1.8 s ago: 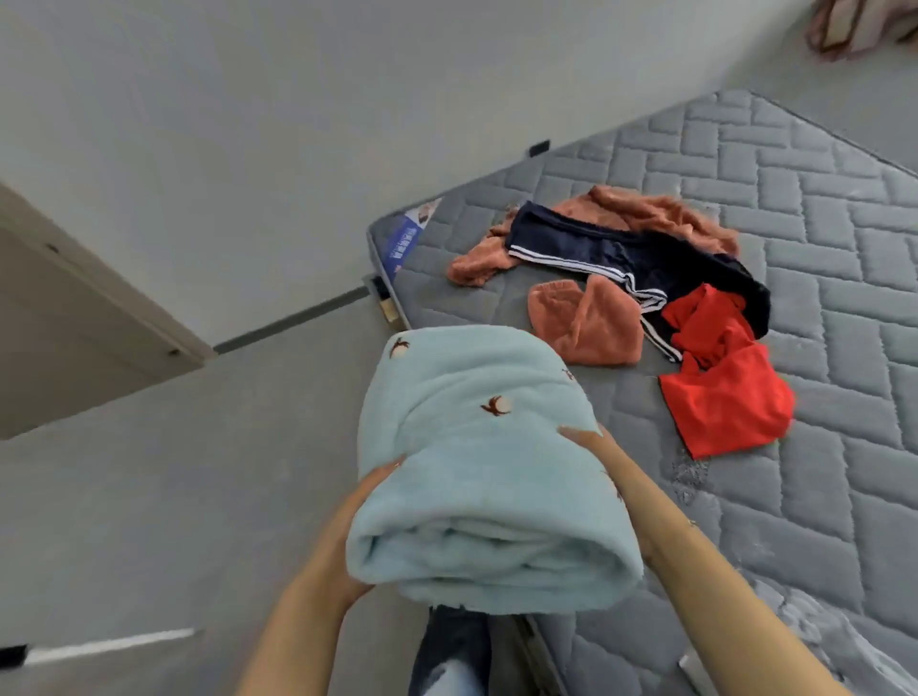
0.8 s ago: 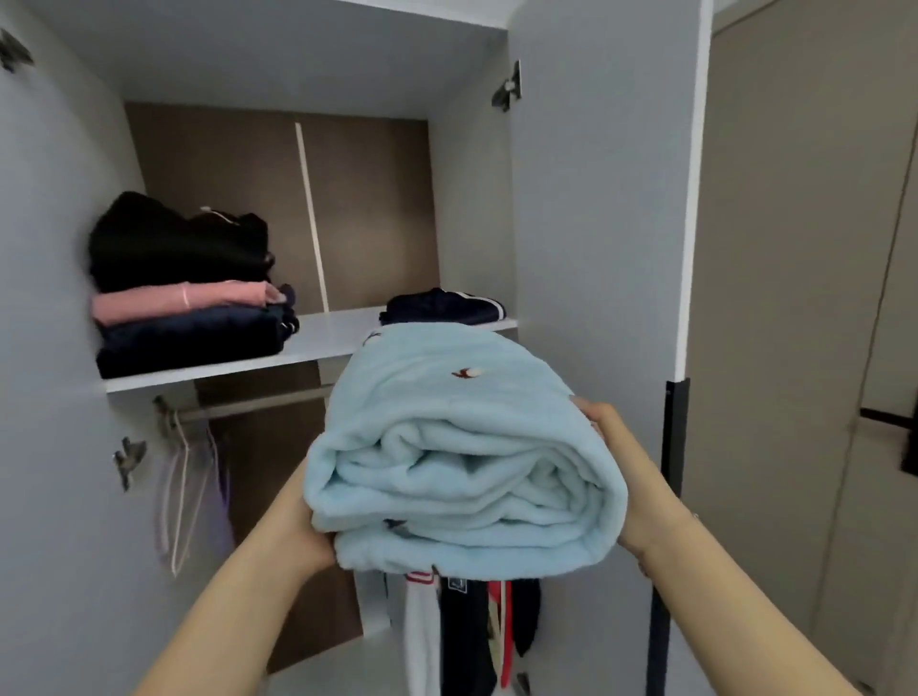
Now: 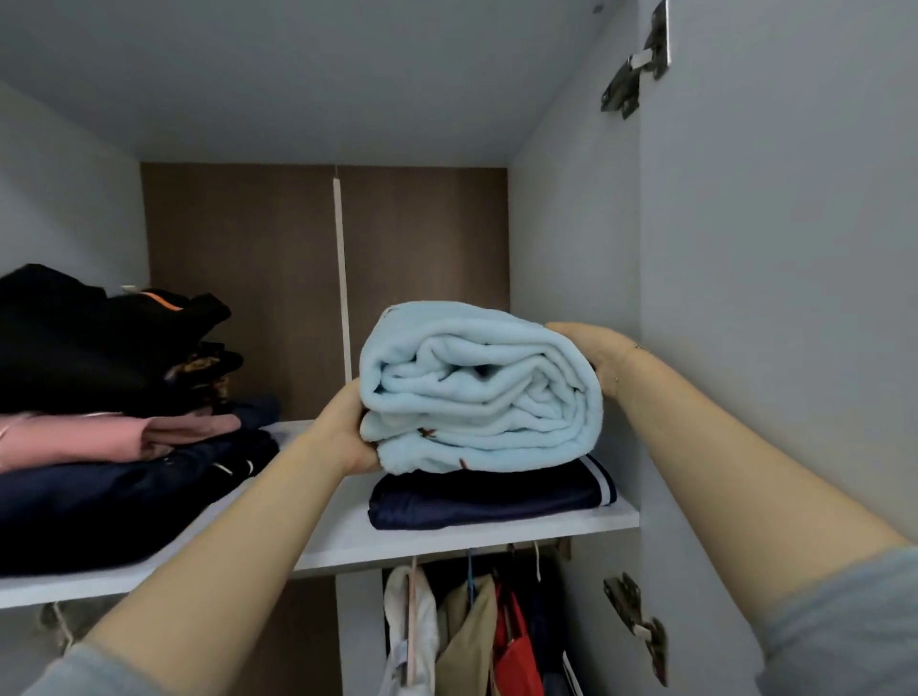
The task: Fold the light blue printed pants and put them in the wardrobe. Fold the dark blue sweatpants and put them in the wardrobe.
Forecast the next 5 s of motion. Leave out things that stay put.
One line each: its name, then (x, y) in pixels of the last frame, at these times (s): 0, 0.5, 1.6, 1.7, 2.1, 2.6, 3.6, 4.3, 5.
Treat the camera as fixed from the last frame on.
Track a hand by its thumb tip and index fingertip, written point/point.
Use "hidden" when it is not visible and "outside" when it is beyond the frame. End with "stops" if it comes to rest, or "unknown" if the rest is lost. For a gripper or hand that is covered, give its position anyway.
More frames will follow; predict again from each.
light blue printed fleece pants: (479, 390) (327, 424) (354, 430) (368, 431) (431, 434) (454, 487) (454, 487) hidden hidden
navy garment with white trim: (491, 495) (485, 483) (482, 314) (467, 306) (411, 238) (453, 396) (425, 428) hidden hidden
left hand: (418, 376)/(427, 392) (302, 402)/(300, 415) (375, 375)/(364, 426) (388, 400)/(344, 425) (375, 441)/(380, 447) (399, 374)/(409, 398) (476, 456)/(493, 428) unknown
right hand: (530, 346)/(542, 355) (513, 445)/(549, 462) (502, 248)/(498, 253) (500, 230)/(489, 237) (490, 202)/(467, 204) (499, 372)/(509, 383) (627, 462)/(594, 460) unknown

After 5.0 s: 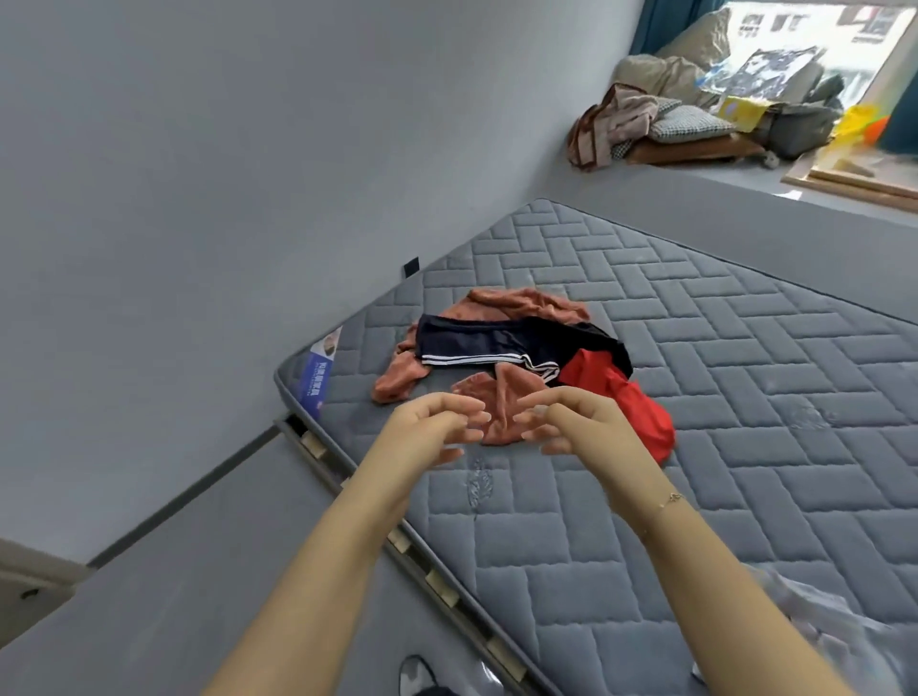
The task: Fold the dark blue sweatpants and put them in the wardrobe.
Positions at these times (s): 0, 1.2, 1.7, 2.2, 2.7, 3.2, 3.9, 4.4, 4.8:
dark blue sweatpants with white stripes: (519, 344) (525, 343) (529, 356) (522, 374) (510, 355) (458, 333) (380, 401) (200, 510) (26, 617)
left hand: (459, 421)/(486, 408) (543, 313)/(549, 308) (525, 330)/(531, 326) (528, 341)/(527, 336) (510, 320)/(510, 331) (457, 276)/(471, 284) (227, 366)/(196, 344) outside outside
right hand: (541, 412)/(519, 409) (583, 338)/(587, 340) (540, 363)/(543, 369) (562, 352)/(556, 345) (531, 349)/(534, 340) (470, 341)/(484, 320) (445, 361)/(446, 354) (158, 293)/(164, 278) outside

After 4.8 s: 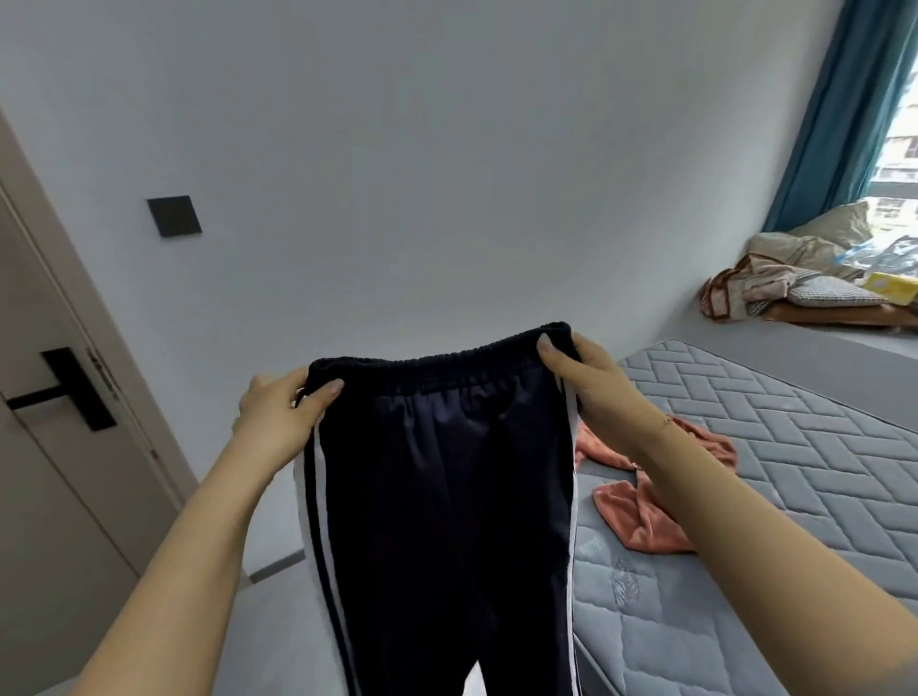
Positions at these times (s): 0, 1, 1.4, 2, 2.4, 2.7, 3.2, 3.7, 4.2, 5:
dark blue sweatpants with white stripes: (448, 502) (463, 468) (476, 466) (577, 502) (879, 574) outside (904, 680) outside outside outside
left hand: (336, 377)/(333, 393) (445, 366)/(473, 371) (467, 344)/(481, 345) (587, 401)/(567, 379) (847, 524)/(837, 513) outside (886, 640)/(856, 611) outside outside outside
right hand: (540, 339)/(521, 346) (471, 338)/(482, 362) (500, 339)/(468, 345) (630, 399)/(645, 361) outside outside outside outside outside outside

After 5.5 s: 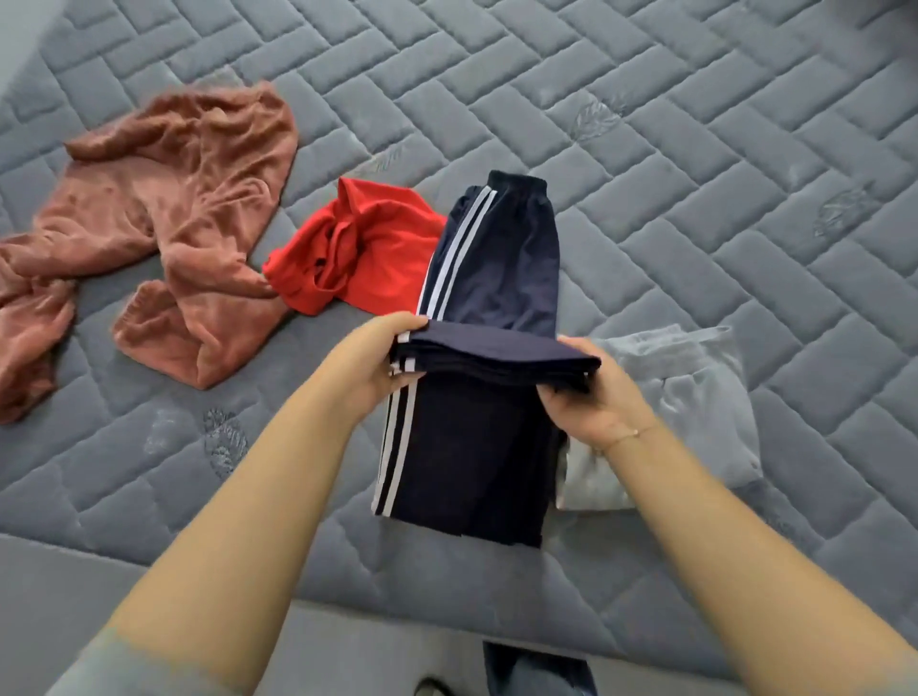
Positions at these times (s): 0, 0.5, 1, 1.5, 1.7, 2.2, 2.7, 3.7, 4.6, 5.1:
dark blue sweatpants with white stripes: (476, 376) (493, 325) (491, 315) (482, 338) (470, 394) (456, 400) (465, 359) (466, 375) (367, 452) hidden
left hand: (427, 323)/(424, 323) (435, 384)/(414, 375) (416, 431)/(416, 438) (400, 455)/(389, 466) (376, 522)/(354, 534) (375, 405)/(371, 405) (403, 371)/(367, 366) (377, 400)/(368, 397) (291, 478)/(321, 462) unknown
right hand: (544, 345)/(545, 340) (536, 344)/(520, 344) (508, 457)/(525, 451) (546, 480)/(543, 495) (523, 553)/(532, 570) (564, 457)/(568, 459) (534, 382)/(548, 379) (540, 465)/(548, 456) (412, 405)/(405, 416) unknown

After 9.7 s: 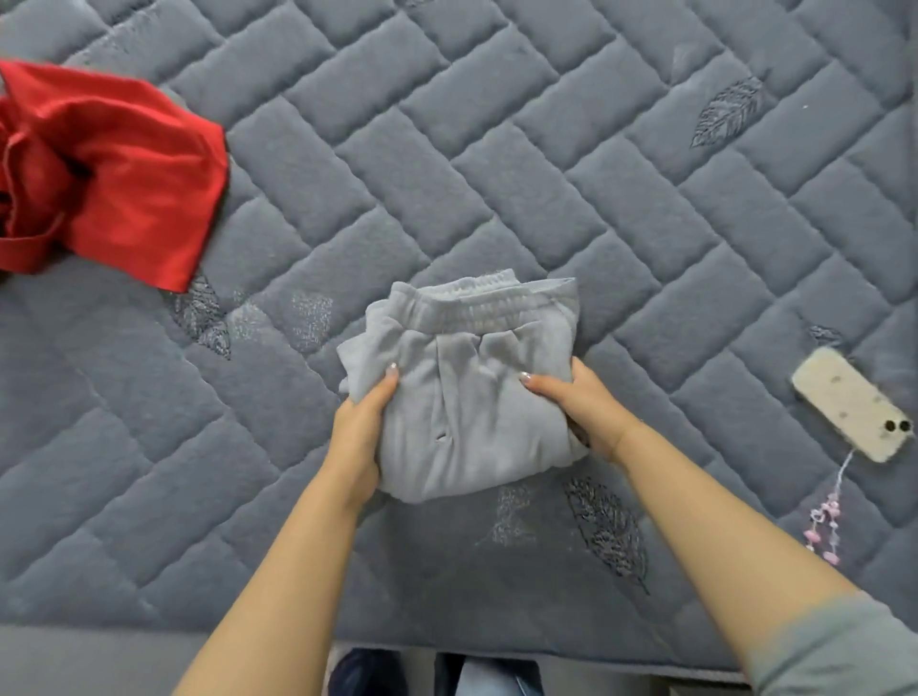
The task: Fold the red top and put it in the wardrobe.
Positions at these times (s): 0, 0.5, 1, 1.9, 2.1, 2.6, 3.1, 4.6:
light grey sweatpants: (470, 390) (258, 573) hidden hidden hidden hidden hidden hidden
left hand: (399, 367)/(406, 374) (53, 594)/(129, 558) unknown
right hand: (519, 376)/(535, 357) (373, 469)/(344, 458) unknown

